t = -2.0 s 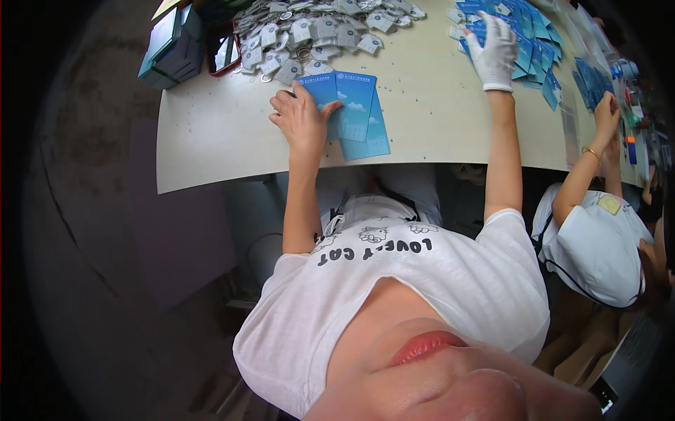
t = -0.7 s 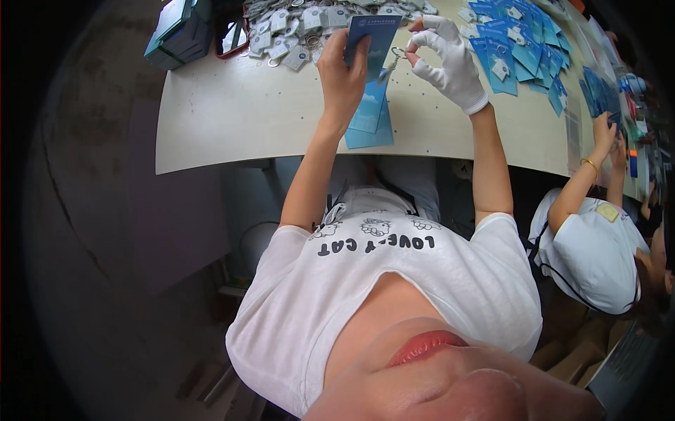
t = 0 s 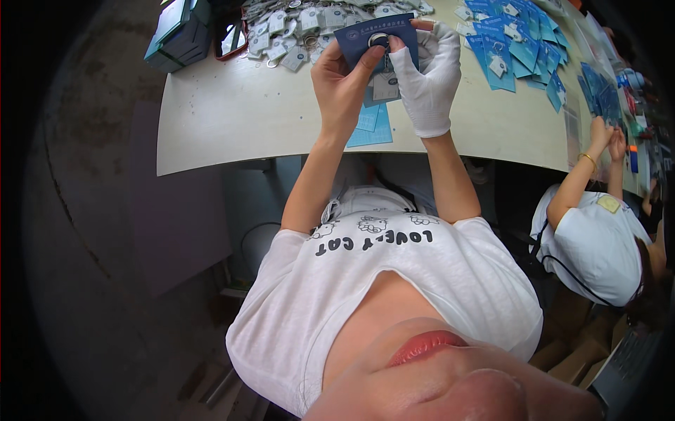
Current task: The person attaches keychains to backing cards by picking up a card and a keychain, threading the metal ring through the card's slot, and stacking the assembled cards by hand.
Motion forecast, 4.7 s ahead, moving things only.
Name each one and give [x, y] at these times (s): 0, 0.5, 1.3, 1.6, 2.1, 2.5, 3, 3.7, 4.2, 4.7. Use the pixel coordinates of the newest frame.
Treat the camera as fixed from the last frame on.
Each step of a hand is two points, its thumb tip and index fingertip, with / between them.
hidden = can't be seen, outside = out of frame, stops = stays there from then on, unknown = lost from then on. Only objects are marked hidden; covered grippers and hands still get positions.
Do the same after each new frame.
blue backing card: [382, 58] [374, 66] [498, 71] [498, 71] [498, 71] [498, 71] [498, 71] [498, 71] hidden hidden
white shirt-shaped keychain: [385, 85] [379, 98] [486, 70] [486, 70] [486, 70] [486, 70] [486, 70] [486, 70] hidden hidden
blue backing card: [366, 116] [366, 116] [368, 96] [354, 84] [348, 69] [355, 64] [360, 58] [362, 60] [468, 70] [506, 77]
white shirt-shaped keychain: hidden hidden hidden [393, 19] [395, 63] [382, 70] [376, 75] [370, 90] [434, 66] [483, 69]
blue backing card: hidden hidden hidden [364, 108] [364, 108] [364, 108] [364, 108] [364, 108] [345, 88] [330, 79]
left hand: [380, 49]/[374, 38] [363, 47]/[365, 43] [372, 93]/[344, 72] [348, 68]/[335, 69] [335, 57]/[333, 51] [345, 57]/[344, 53] [365, 59]/[358, 52] [359, 59]/[358, 49] [362, 84]/[331, 69] [335, 75]/[316, 70]
right hand: [390, 40]/[412, 25] [384, 56]/[406, 28] [403, 29]/[408, 20] [404, 24]/[410, 20] [402, 42]/[405, 41] [385, 44]/[392, 40] [377, 44]/[381, 41] [379, 47]/[400, 36] [470, 55]/[477, 45] [404, 19]/[412, 14]

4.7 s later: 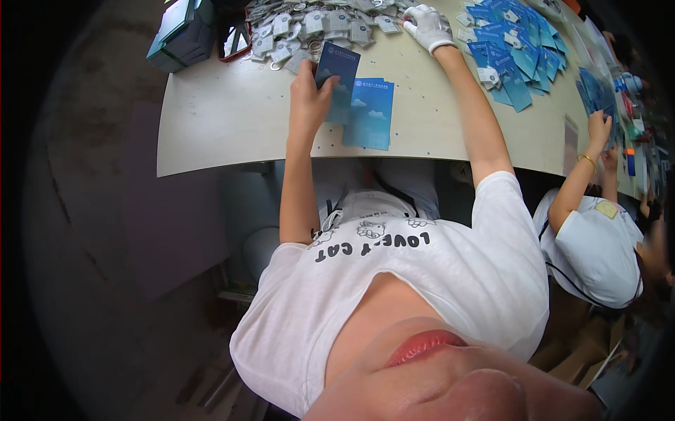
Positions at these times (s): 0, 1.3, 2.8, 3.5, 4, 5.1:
blue backing card: [337, 82] [373, 54] [513, 85] stops
white shirt-shaped keychain: hidden [378, 83] [494, 74] [494, 74] [494, 74] hidden
blue backing card: [369, 114] [369, 114] [369, 105] [351, 106] [379, 57] [440, 56]
white shirt-shaped keychain: hidden hidden hidden hidden [378, 78] [414, 67]
white shirt-shaped keychain: hidden hidden hidden hidden [362, 110] [288, 89]
left hand: [342, 78]/[323, 72] [373, 53]/[369, 43] [381, 109]/[342, 75] [353, 84]/[336, 70] [377, 30]/[372, 28] [373, 80]/[355, 55]
right hand: [411, 24]/[418, 20] [392, 44]/[396, 37] [401, 6]/[403, 1] [430, 7]/[428, 5] [395, 39]/[392, 35] [448, 43]/[465, 19]

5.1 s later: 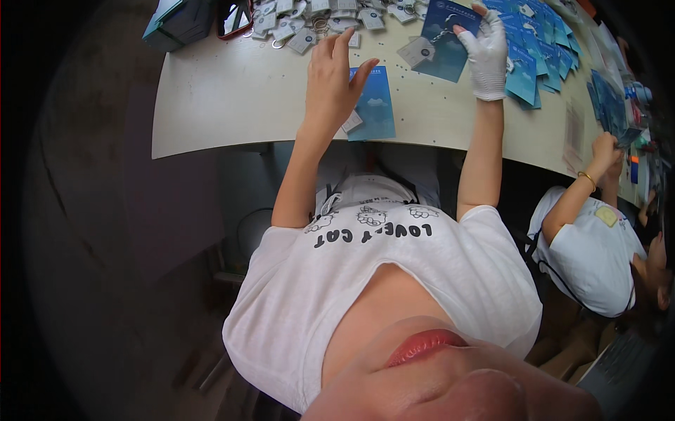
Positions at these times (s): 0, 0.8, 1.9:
blue backing card: [447, 41] [500, 69] [500, 69]
white shirt-shaped keychain: [418, 51] [485, 66] [485, 66]
blue backing card: [371, 103] [357, 107] [267, 84]
left hand: [374, 63]/[355, 36] [359, 110]/[331, 81] [250, 112]/[243, 110]
right hand: [454, 28]/[473, 5] [360, 108]/[376, 68] [421, 46]/[421, 32]

